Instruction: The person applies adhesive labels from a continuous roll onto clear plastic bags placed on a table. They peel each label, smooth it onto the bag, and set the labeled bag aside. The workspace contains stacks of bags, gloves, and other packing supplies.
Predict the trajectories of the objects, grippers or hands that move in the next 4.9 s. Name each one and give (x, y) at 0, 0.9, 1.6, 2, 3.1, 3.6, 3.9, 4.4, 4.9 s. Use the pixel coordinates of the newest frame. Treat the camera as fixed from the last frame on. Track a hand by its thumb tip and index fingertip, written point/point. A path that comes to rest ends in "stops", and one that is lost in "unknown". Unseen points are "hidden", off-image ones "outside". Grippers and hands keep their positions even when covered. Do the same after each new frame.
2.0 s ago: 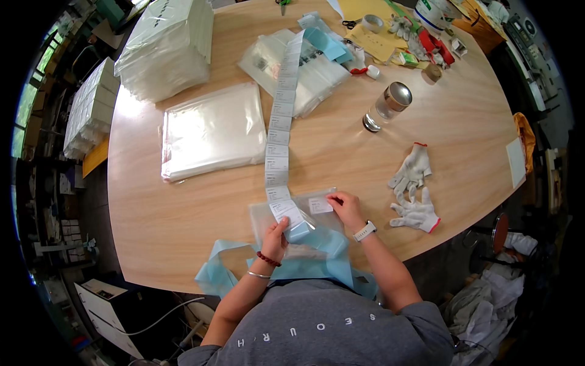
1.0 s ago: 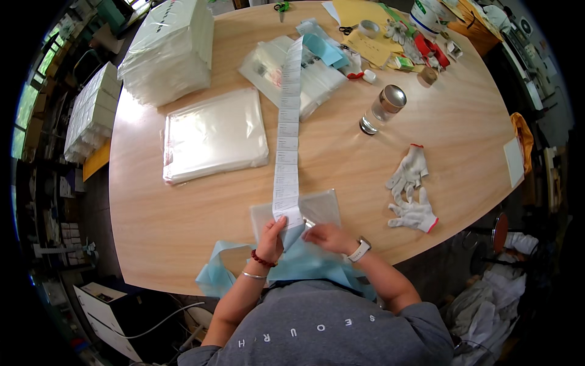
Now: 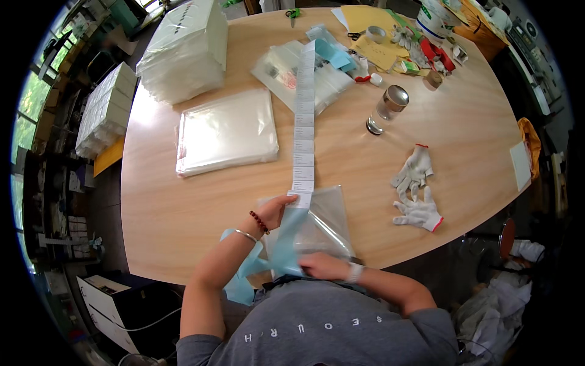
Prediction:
long strip of white labels on blue backing: (303, 146) (293, 148) (292, 153) (293, 155) (293, 151) (305, 151) (303, 151) (299, 153) (294, 152)
tangled length of blue backing paper: (241, 273) (215, 255) stops
white adhesive label: hidden (307, 222) (321, 208) (327, 202) (326, 202) hidden hidden hidden hidden
white adhesive label: hidden hidden hidden hidden hidden hidden hidden (307, 225) (327, 205)
left hand: (294, 194)/(303, 198) (302, 212)/(308, 217) (294, 219)/(301, 221) (296, 222)/(301, 222) (296, 222)/(303, 223) (296, 211)/(306, 213) (306, 220)/(311, 218) (298, 220)/(304, 221) (292, 221)/(298, 220)
right hand: (306, 271)/(302, 270) (317, 230)/(315, 219) (342, 217)/(340, 215) (337, 198)/(337, 196) (336, 191)/(337, 189) (309, 240)/(305, 239) (322, 219)/(327, 215) (319, 232)/(316, 228) (336, 200)/(336, 198)

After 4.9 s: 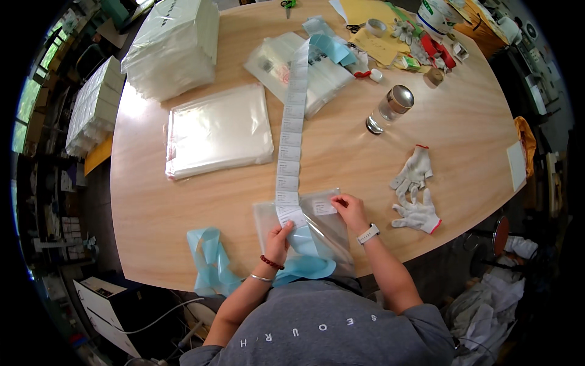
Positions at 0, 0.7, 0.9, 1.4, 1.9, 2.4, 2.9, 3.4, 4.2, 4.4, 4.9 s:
white adhesive label: hidden hidden hidden hidden (311, 246) (322, 206) (323, 205) hidden hidden hidden hidden
white adhesive label: hidden hidden hidden hidden hidden hidden hidden hidden (319, 222) (323, 208) (322, 205)
right hand: (334, 202)/(334, 200) (332, 198)/(333, 194) (332, 196)/(332, 192) (313, 223)/(313, 212) (322, 247)/(319, 244) (328, 201)/(329, 196) (333, 196)/(335, 195) (313, 229)/(312, 230) (330, 224)/(328, 220) (331, 203)/(330, 200) (330, 194)/(334, 188)

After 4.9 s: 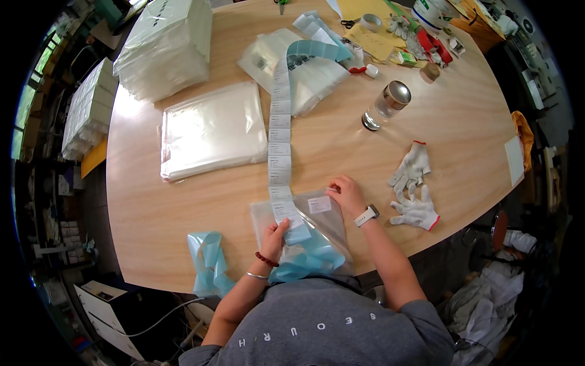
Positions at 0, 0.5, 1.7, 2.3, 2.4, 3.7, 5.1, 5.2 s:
white adhesive label: hidden hidden hidden hidden hidden (299, 228) (320, 205) (320, 205)
right hand: (328, 193)/(331, 187) (321, 217)/(322, 215) (329, 202)/(328, 199) (326, 196)/(329, 189) (326, 197)/(330, 195) (310, 233)/(305, 224) (330, 193)/(333, 192) (330, 192)/(333, 191)

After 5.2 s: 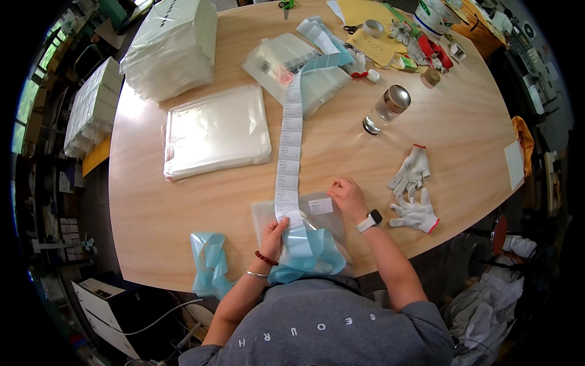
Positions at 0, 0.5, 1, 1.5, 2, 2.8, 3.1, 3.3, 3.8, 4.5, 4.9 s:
white adhesive label: hidden hidden (299, 232) (321, 208) (319, 207) hidden hidden hidden hidden hidden hidden
white adhesive label: hidden hidden hidden hidden hidden hidden (301, 221) (299, 237) (321, 208) stops
left hand: (285, 219)/(292, 217) (292, 221)/(299, 219) (288, 215)/(295, 215) (285, 217)/(291, 216) (285, 218)/(292, 217) (297, 223)/(302, 219) (293, 218)/(300, 218) (287, 216)/(295, 217) stops
right hand: (330, 193)/(333, 192) (309, 225)/(309, 214) (315, 234)/(311, 231) (329, 202)/(330, 199) (327, 197)/(331, 192) (312, 221)/(313, 210) (313, 229)/(307, 220) (318, 234)/(315, 228) (329, 203)/(328, 199) (330, 194)/(333, 193) (330, 193)/(333, 191)

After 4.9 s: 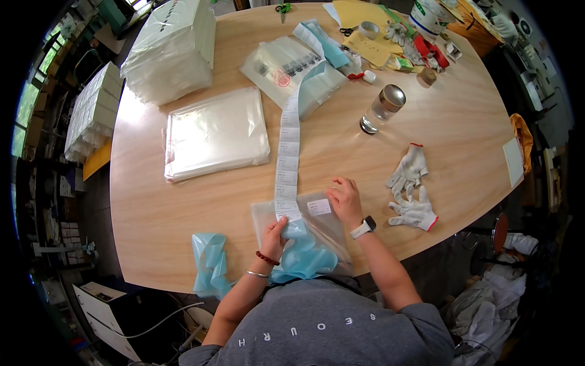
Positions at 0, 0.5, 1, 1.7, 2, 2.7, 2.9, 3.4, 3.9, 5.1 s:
long strip of white labels on blue backing: (288, 151) (292, 153) (292, 156) (279, 156) (280, 153) (281, 153) (283, 153) (291, 153) (280, 153) (268, 152)
white adhesive label: hidden hidden (298, 227) (317, 207) (318, 206) (318, 207) hidden hidden hidden hidden
white adhesive label: hidden hidden hidden hidden hidden hidden hidden hidden (299, 235) (319, 206)
right hand: (328, 192)/(332, 191) (309, 222)/(309, 218) (311, 233)/(305, 226) (322, 206)/(325, 195) (326, 195)/(330, 186) (325, 201)/(328, 197) (322, 203)/(326, 202) (308, 221)/(311, 217) (316, 235)/(310, 230) (326, 195)/(331, 195)

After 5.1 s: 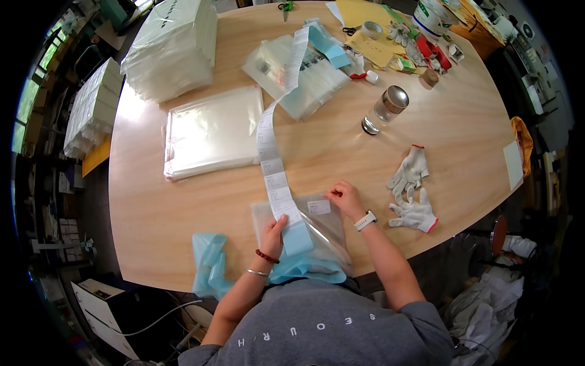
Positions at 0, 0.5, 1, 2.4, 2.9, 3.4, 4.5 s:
long strip of white labels on blue backing: (269, 151) (268, 152) (268, 151) (290, 148) (282, 147) (284, 148) (284, 142)
right hand: (326, 196)/(331, 195) (325, 197)/(328, 196) (327, 195)/(326, 194) (309, 220)/(310, 215) (327, 238)/(326, 236) (324, 203)/(325, 198) (306, 232)/(306, 231)

